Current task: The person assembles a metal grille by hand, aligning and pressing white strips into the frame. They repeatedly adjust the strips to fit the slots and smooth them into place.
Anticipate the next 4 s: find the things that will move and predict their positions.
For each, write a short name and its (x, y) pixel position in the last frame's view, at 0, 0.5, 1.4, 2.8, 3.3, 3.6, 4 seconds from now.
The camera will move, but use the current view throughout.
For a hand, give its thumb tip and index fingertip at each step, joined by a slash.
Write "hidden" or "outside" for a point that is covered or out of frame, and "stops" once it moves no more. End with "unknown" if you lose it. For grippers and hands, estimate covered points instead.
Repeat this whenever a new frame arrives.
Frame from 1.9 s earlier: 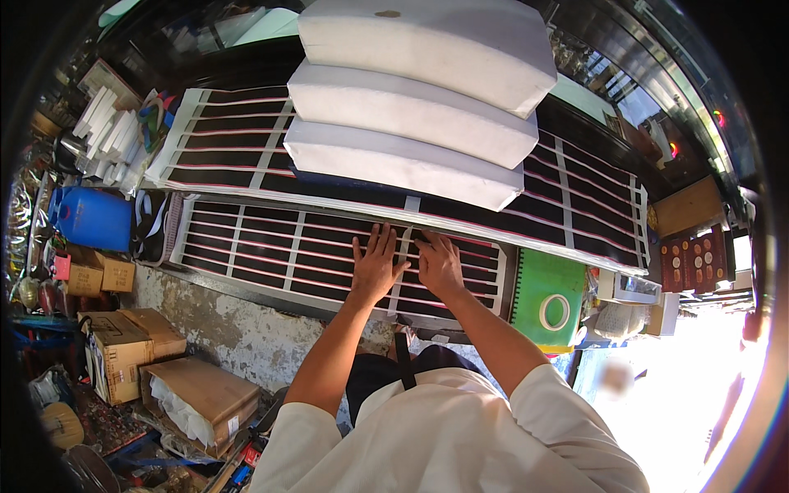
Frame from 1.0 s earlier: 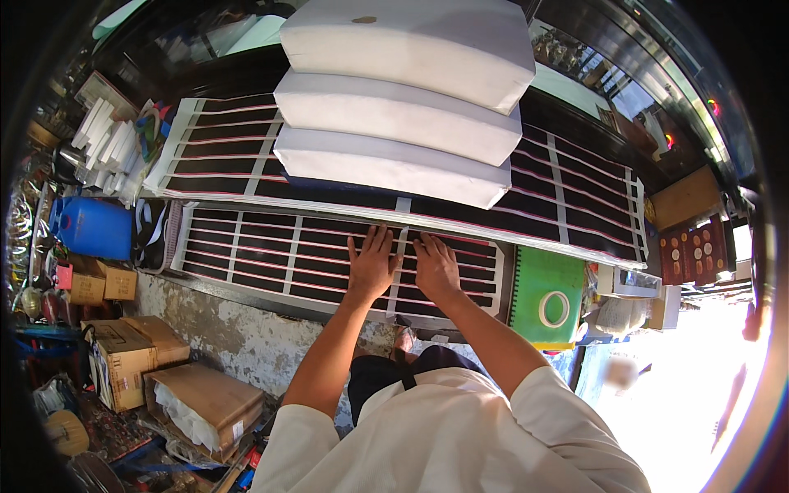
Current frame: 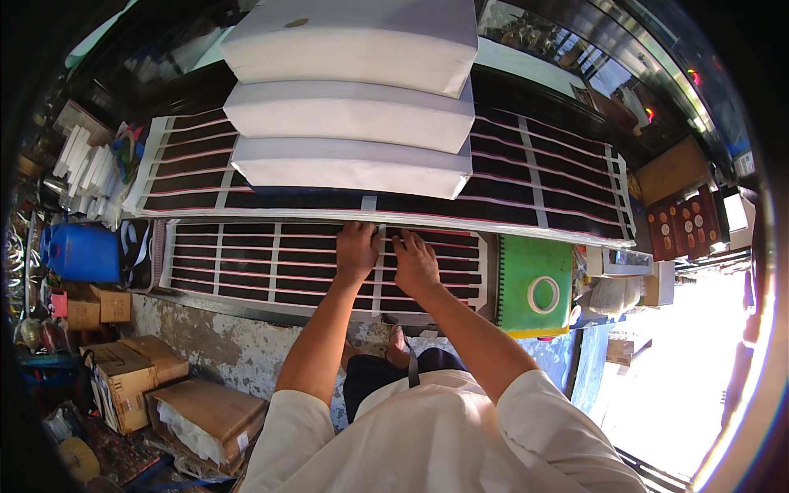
left hand: (378, 237)/(373, 233) (380, 239)/(380, 233) (377, 238)/(376, 235) (378, 233)/(383, 220) (378, 238)/(380, 221) (368, 253)/(366, 237) (374, 292)/(366, 269)
right hand: (403, 265)/(396, 238) (402, 267)/(396, 238) (404, 262)/(397, 239) (404, 266)/(398, 239) (404, 262)/(399, 240) (416, 245)/(416, 226) (413, 243)/(417, 237)

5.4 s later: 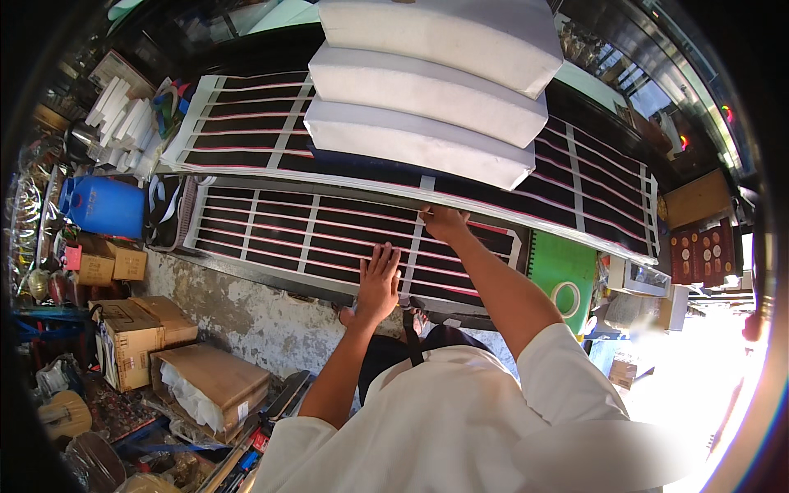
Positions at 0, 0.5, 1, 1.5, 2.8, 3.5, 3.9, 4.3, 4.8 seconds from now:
left hand: (399, 274)/(398, 250) (396, 275)/(396, 251) (414, 229)/(419, 208) (401, 213)/(403, 207) (411, 213)/(412, 205) (387, 291)/(407, 267) stops
right hand: (423, 216)/(424, 211) (432, 218)/(435, 209) (481, 336)/(483, 325) (467, 346)/(468, 336) (442, 287)/(439, 289) (429, 287)/(424, 292) (430, 291)/(428, 294) stops

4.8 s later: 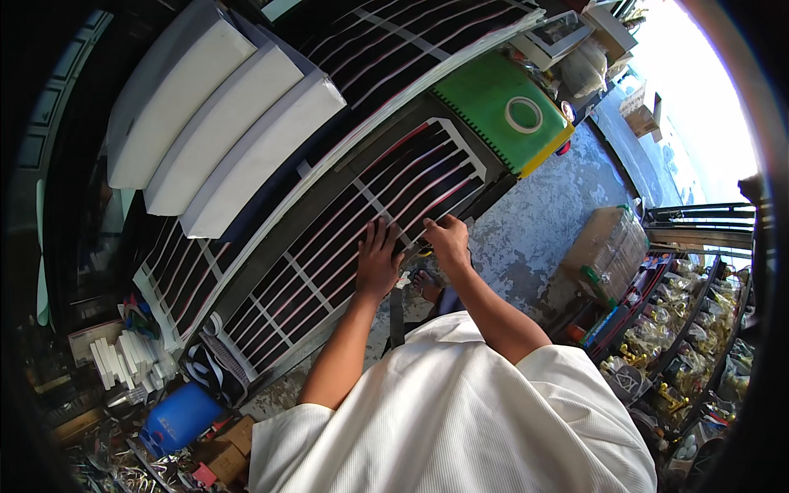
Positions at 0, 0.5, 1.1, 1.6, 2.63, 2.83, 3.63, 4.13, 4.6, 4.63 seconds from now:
left hand: (402, 255)/(394, 224) (404, 256)/(394, 225) (404, 254)/(391, 223) (408, 247)/(390, 219) (417, 262)/(400, 236) (420, 260)/(397, 235) (436, 247)/(410, 233) (448, 250)/(420, 230) stops
right hand: (427, 220)/(432, 227) (426, 220)/(430, 226) (426, 218)/(429, 224) (425, 217)/(425, 224) (490, 192)/(491, 186) (495, 192)/(492, 187) (479, 180)/(473, 167) (477, 186)/(474, 172) (473, 182)/(470, 170) (472, 181)/(468, 168)

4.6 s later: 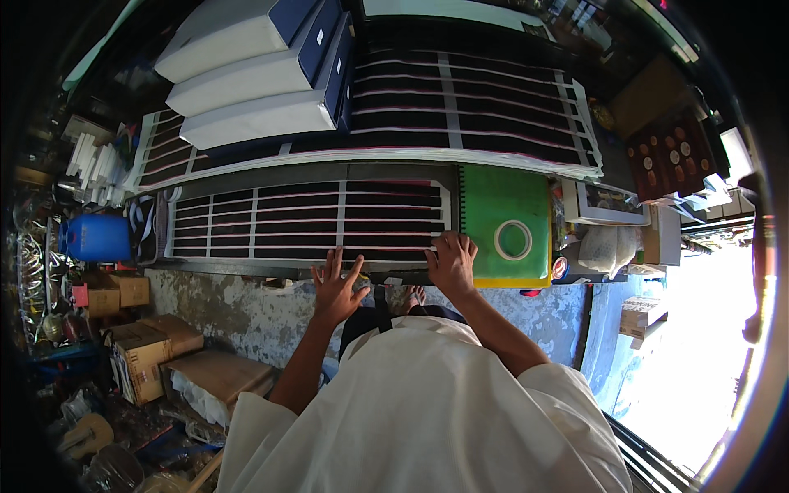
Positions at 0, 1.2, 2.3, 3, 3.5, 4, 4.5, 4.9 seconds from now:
roll of white masking tape: (513, 239) (513, 239) (513, 239) (512, 240) (472, 245) (412, 259) (409, 273) (423, 251)
left hand: (368, 289)/(362, 257) (368, 291)/(361, 260) (385, 233)/(371, 200) (378, 253)/(359, 224) (415, 265)/(405, 240) (415, 275)/(420, 271) (416, 285)/(418, 287) (431, 259)/(431, 266)
right hand: (430, 254)/(435, 243) (427, 215)/(437, 193) (459, 277)/(464, 255) (513, 268)/(518, 250) (477, 270)/(478, 260) (436, 266)/(435, 242) (422, 266)/(423, 260) (436, 182)/(438, 180)

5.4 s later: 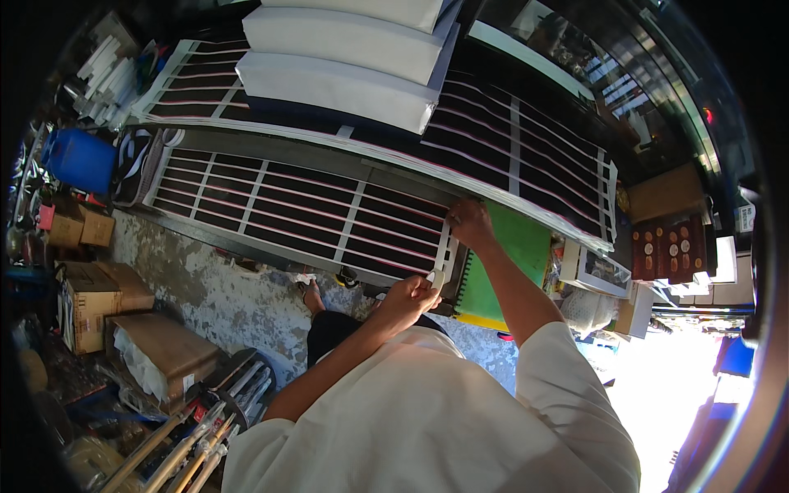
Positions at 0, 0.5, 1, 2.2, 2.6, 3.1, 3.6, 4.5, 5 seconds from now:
roll of white masking tape: (435, 282) (434, 284) (434, 282) (435, 270) (434, 270) (433, 274) (422, 299) (413, 322) (415, 323)
left hand: (438, 290)/(436, 295) (437, 292)/(435, 296) (435, 290)/(434, 292) (442, 282)/(439, 280) (442, 282)/(439, 280) (438, 280)/(434, 290) (433, 279)/(420, 298) (430, 289)/(413, 312) (430, 289)/(410, 305)
right hand: (449, 220)/(450, 217) (448, 222)/(448, 221) (449, 221)/(449, 221) (447, 206)/(448, 205) (447, 206)/(447, 203) (445, 199)/(452, 174) (443, 202)/(453, 178) (445, 198)/(456, 181) (444, 201)/(454, 186)

